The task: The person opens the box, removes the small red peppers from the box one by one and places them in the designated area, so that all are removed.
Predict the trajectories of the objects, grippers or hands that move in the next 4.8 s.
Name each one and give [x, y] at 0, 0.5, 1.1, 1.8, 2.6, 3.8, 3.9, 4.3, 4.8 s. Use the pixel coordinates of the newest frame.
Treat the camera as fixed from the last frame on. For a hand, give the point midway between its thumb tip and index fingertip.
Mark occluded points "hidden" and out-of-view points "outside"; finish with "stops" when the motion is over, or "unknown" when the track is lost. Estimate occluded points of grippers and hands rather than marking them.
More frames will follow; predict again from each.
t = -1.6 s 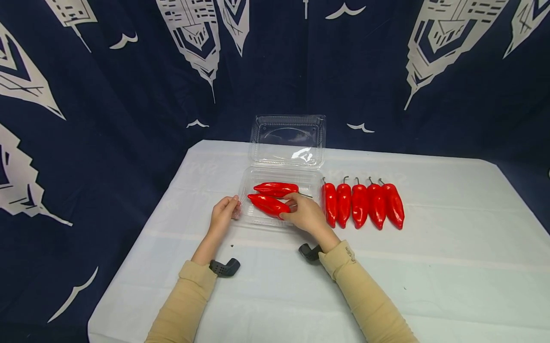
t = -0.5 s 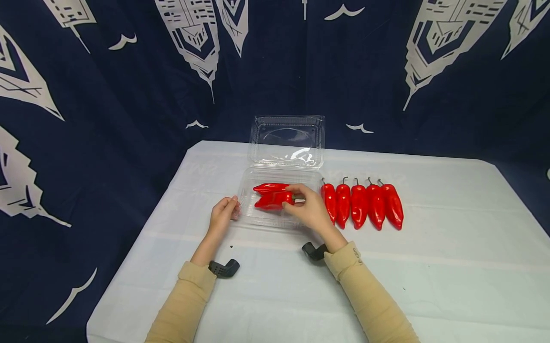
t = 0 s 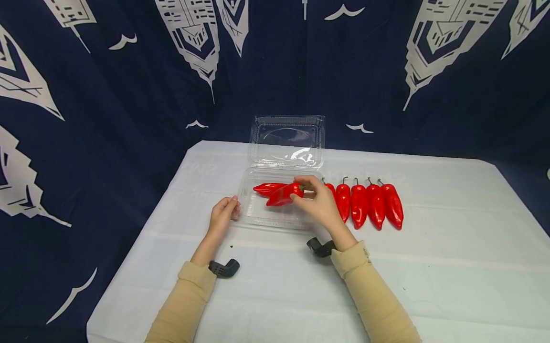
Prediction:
small red pepper: [285, 194] [298, 187] [316, 183] [342, 173] [375, 170] [417, 182] [418, 182] [425, 187] [428, 193]
right hand: [299, 187] [316, 175] [334, 166] [365, 157] [402, 153] [442, 159] [443, 160] [451, 163] [452, 166]

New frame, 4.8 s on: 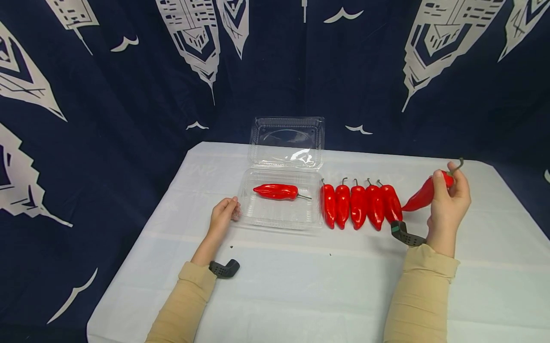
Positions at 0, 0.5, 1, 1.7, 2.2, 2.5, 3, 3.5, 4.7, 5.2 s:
small red pepper: [426, 193] [429, 197] [426, 200] [424, 198] [422, 196] [418, 198] [413, 200] [409, 202] stops
right hand: [450, 167] [450, 170] [445, 174] [438, 182] [430, 188] [426, 189] [422, 191] [420, 195] stops

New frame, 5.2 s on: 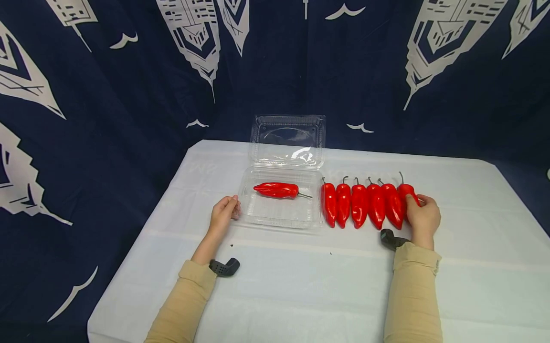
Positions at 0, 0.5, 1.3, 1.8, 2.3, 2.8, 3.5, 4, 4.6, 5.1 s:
right hand: [423, 196] [423, 197] [428, 185] [422, 171] [411, 159] [387, 155] [339, 166] [316, 176] [301, 185] [298, 187]

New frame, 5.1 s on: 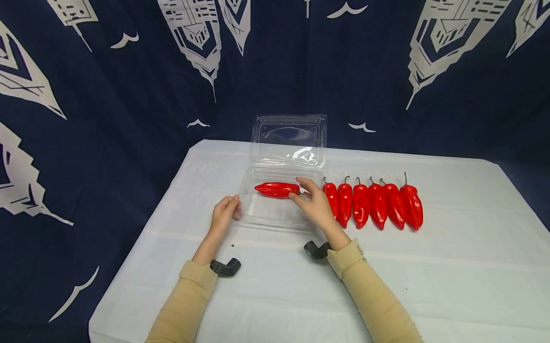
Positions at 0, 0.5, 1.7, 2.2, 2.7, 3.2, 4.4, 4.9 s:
small red pepper: [278, 190] [278, 190] [274, 191] [273, 193] [273, 194] [272, 194] [280, 189] [288, 181]
right hand: [300, 187] [297, 188] [294, 190] [293, 192] [292, 197] [291, 198] [295, 187] [306, 178]

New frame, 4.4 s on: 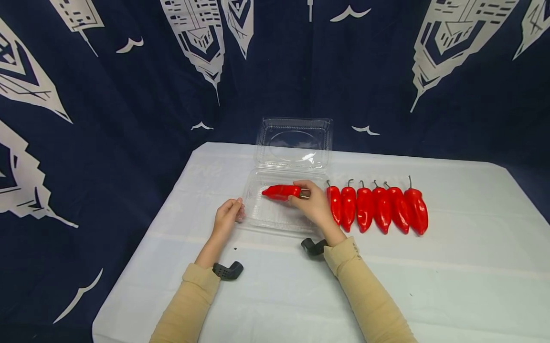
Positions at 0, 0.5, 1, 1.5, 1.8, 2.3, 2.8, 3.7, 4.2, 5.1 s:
small red pepper: [283, 192] [291, 184] [305, 175] [326, 170] [340, 168] [368, 168] [396, 174] [429, 185] [440, 193] [451, 204]
right hand: [298, 190] [309, 181] [326, 170] [349, 161] [364, 159] [392, 156] [418, 156] [452, 162] [467, 167] [467, 181]

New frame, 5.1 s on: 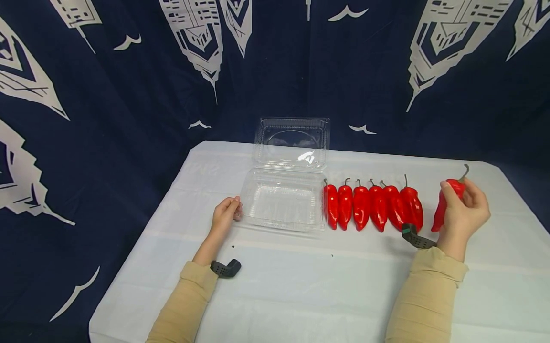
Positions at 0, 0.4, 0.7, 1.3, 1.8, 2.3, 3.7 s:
small red pepper: [445, 202] [443, 206] [440, 206] [434, 206] [431, 206] [427, 207] [426, 208]
right hand: [462, 179] [461, 185] [456, 188] [445, 194] [442, 195] [441, 197] [445, 192]

